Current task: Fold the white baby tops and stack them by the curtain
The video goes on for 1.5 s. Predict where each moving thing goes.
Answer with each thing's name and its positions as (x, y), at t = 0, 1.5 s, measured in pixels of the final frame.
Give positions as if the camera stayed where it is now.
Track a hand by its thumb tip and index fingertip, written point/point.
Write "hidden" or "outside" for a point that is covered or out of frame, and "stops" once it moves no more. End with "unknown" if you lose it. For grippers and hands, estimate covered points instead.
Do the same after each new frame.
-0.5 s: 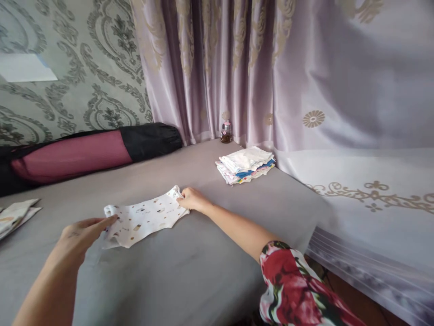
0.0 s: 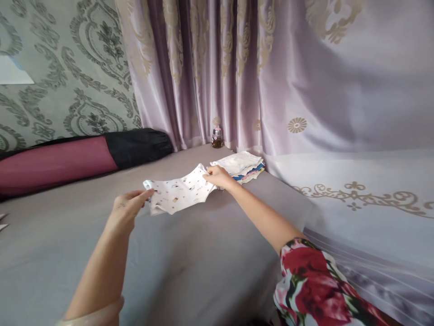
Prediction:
white baby top with small colorful print: (180, 193) (241, 157)
left hand: (153, 190)/(151, 195) (225, 163)/(223, 168)
right hand: (204, 177)/(208, 181) (252, 148)/(252, 148)

